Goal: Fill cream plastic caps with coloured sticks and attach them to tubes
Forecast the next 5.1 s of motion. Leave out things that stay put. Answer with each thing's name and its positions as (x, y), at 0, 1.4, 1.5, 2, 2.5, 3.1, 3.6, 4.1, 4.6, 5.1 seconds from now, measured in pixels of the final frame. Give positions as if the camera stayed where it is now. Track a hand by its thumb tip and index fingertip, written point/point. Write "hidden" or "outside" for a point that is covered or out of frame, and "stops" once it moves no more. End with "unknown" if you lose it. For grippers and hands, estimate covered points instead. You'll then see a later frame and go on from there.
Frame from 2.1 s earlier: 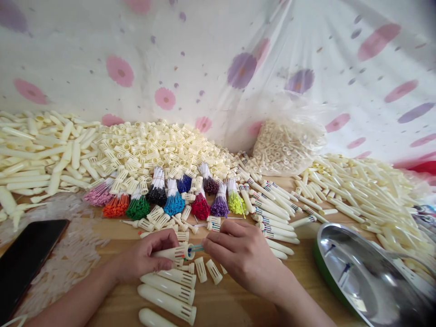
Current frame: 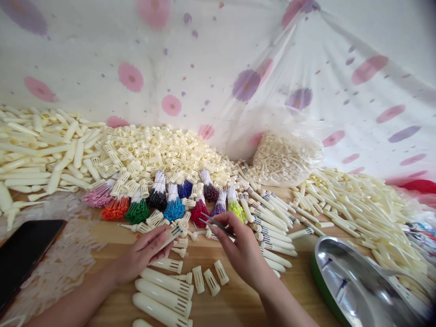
cream slotted pen tube: (166, 240) (167, 233) (167, 233) (170, 234) (188, 230) (173, 226) (178, 232) (180, 237) (178, 230) (169, 237)
metal tweezers: (218, 224) (206, 259) (206, 259) (206, 259) (206, 259) (206, 259) (206, 259) (206, 259) (206, 259) (198, 253)
red-tipped stick: hidden hidden hidden hidden hidden (211, 217) (210, 225) (203, 233) (193, 226) (174, 246)
left hand: (166, 234)/(173, 229) (169, 233)/(171, 235) (170, 234)/(171, 236) (172, 235)/(175, 235) (197, 222)/(202, 227) (176, 228)/(177, 223) (179, 237)/(182, 230) (182, 241)/(187, 237) (178, 236)/(181, 228) (166, 239)/(170, 234)
right hand: (213, 227)/(212, 226) (212, 213)/(209, 213) (213, 212)/(210, 212) (210, 223)/(210, 229) (208, 239)/(210, 240) (235, 213)/(230, 217) (227, 219)/(224, 227) (207, 233)/(204, 238) (202, 226)/(198, 225) (206, 258)/(203, 254)

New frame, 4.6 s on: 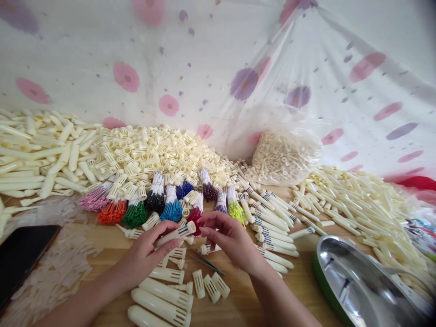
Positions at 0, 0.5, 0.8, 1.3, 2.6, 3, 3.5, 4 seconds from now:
cream slotted pen tube: (176, 233) (168, 241) (171, 242) (171, 240) (177, 238) (179, 238) (175, 238) (170, 234)
metal tweezers: (206, 262) (198, 256) (203, 243) (214, 217) (204, 242) (209, 241) (207, 239) (215, 226)
red-tipped stick: (192, 229) (173, 250) (177, 250) hidden hidden hidden hidden hidden
left hand: (177, 239)/(180, 231) (165, 243)/(169, 238) (160, 242)/(169, 237) (160, 238)/(171, 235) (174, 240)/(184, 230) (174, 242)/(186, 229) (176, 240)/(179, 233) (175, 236)/(174, 230)
right hand: (201, 229)/(198, 228) (206, 261)/(203, 257) (217, 246)/(211, 249) (215, 218)/(211, 218) (210, 242)/(205, 246) (213, 242)/(206, 235) (204, 244)/(200, 240) (210, 232)/(210, 235)

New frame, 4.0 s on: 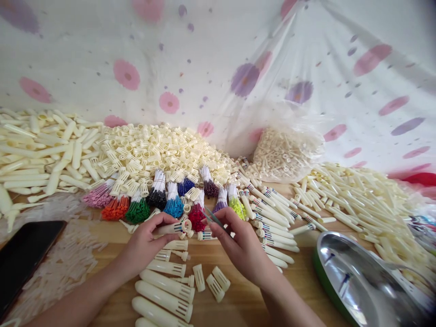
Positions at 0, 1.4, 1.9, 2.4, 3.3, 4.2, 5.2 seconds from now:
cream slotted pen tube: (172, 229) (175, 227) (175, 226) (184, 212) (174, 199) (154, 214) (181, 244)
metal tweezers: (215, 221) (218, 256) stops
dark-tipped stick: hidden hidden hidden hidden (211, 201) (186, 218) (212, 230)
left hand: (177, 231)/(176, 225) (179, 230)/(176, 227) (181, 230)/(176, 227) (195, 214)/(190, 214) (190, 198)/(186, 195) (173, 213)/(168, 223) (187, 249)/(180, 250)
right hand: (210, 227)/(210, 229) (207, 188)/(209, 185) (210, 188)/(211, 185) unknown

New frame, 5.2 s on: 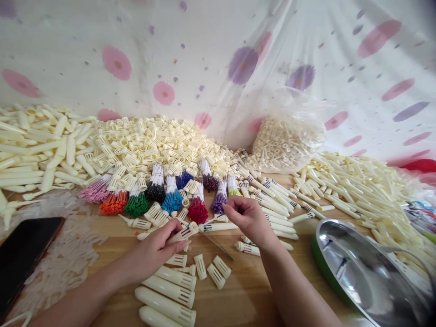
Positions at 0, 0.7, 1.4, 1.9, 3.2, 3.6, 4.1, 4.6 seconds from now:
cream slotted pen tube: (181, 235) (182, 238) (183, 238) (183, 238) (179, 238) (184, 239) (182, 245) (183, 242)
metal tweezers: (218, 245) (218, 245) (218, 245) (218, 245) hidden (215, 216) (206, 243) (205, 240)
left hand: (187, 241)/(180, 241) (189, 244)/(183, 244) (188, 244)/(182, 244) (189, 245)/(181, 244) (181, 239)/(186, 234) (179, 243)/(190, 230) (182, 252)/(188, 242) (181, 245)/(190, 236)
right hand: (223, 205)/(235, 217) (216, 211)/(231, 222) (216, 212)/(229, 225) (213, 215)/(225, 228) (224, 220)/(217, 219) (224, 221)/(211, 211) (214, 243)/(209, 243) (214, 238)/(212, 245)

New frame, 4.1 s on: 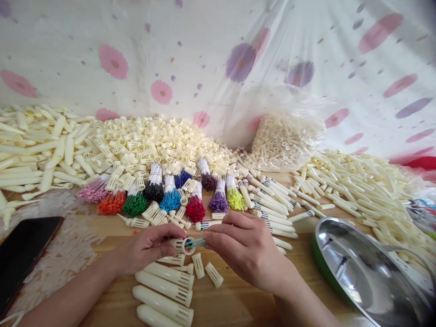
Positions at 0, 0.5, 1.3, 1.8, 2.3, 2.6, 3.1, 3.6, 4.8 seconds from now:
cream slotted pen tube: (178, 244) (180, 241) (179, 243) (175, 233) (172, 231) (173, 230) (169, 225) (169, 225) (172, 228)
metal tweezers: (202, 242) (201, 239) (200, 245) (200, 235) (200, 237) (198, 235) (209, 222) (208, 250) (208, 250)
left hand: (178, 251)/(185, 242) (178, 244)/(187, 235) (178, 247)/(186, 238) (178, 237)/(182, 228) (178, 234)/(174, 230) (178, 231)/(176, 227) (173, 229)/(166, 225) (174, 229)/(169, 223) (176, 232)/(171, 227)
right hand: (210, 242)/(205, 242) (210, 237)/(209, 244) (210, 247)/(215, 256) (211, 237)/(210, 240) (204, 242)/(198, 235) (198, 237)/(193, 235) (209, 222)/(210, 221) (223, 201)/(226, 202) (218, 202)/(221, 207)

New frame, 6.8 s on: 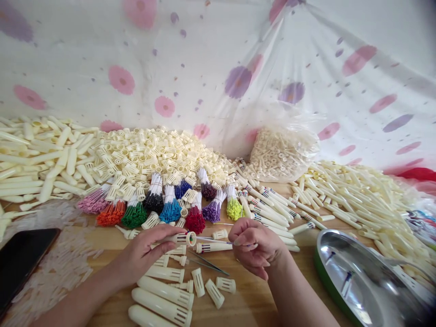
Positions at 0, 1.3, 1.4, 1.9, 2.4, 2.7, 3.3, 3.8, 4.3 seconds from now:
cream slotted pen tube: (178, 238) (181, 242) (181, 242) (181, 242) (178, 237) (177, 236) (166, 239) (160, 226) (164, 227)
metal tweezers: (209, 265) (209, 265) (209, 265) (209, 265) (209, 265) (209, 265) (210, 237) (211, 218) (192, 235)
purple-tipped stick: (214, 240) (211, 241) (211, 240) (209, 240) (201, 236) (197, 234) hidden hidden hidden
left hand: (173, 243)/(186, 232) (177, 246)/(187, 237) (176, 246)/(187, 236) (177, 245)/(187, 236) (176, 239)/(184, 230) (177, 239)/(183, 230) (164, 238)/(165, 236) (156, 227)/(158, 227) (157, 227)/(162, 228)
right hand: (241, 245)/(253, 246) (228, 242)/(238, 245) (227, 241)/(237, 243) (225, 247)/(237, 251) (203, 221)/(210, 242) (198, 224)/(203, 247) (208, 257)/(203, 256) (212, 222)/(209, 219) (195, 236)/(195, 241)

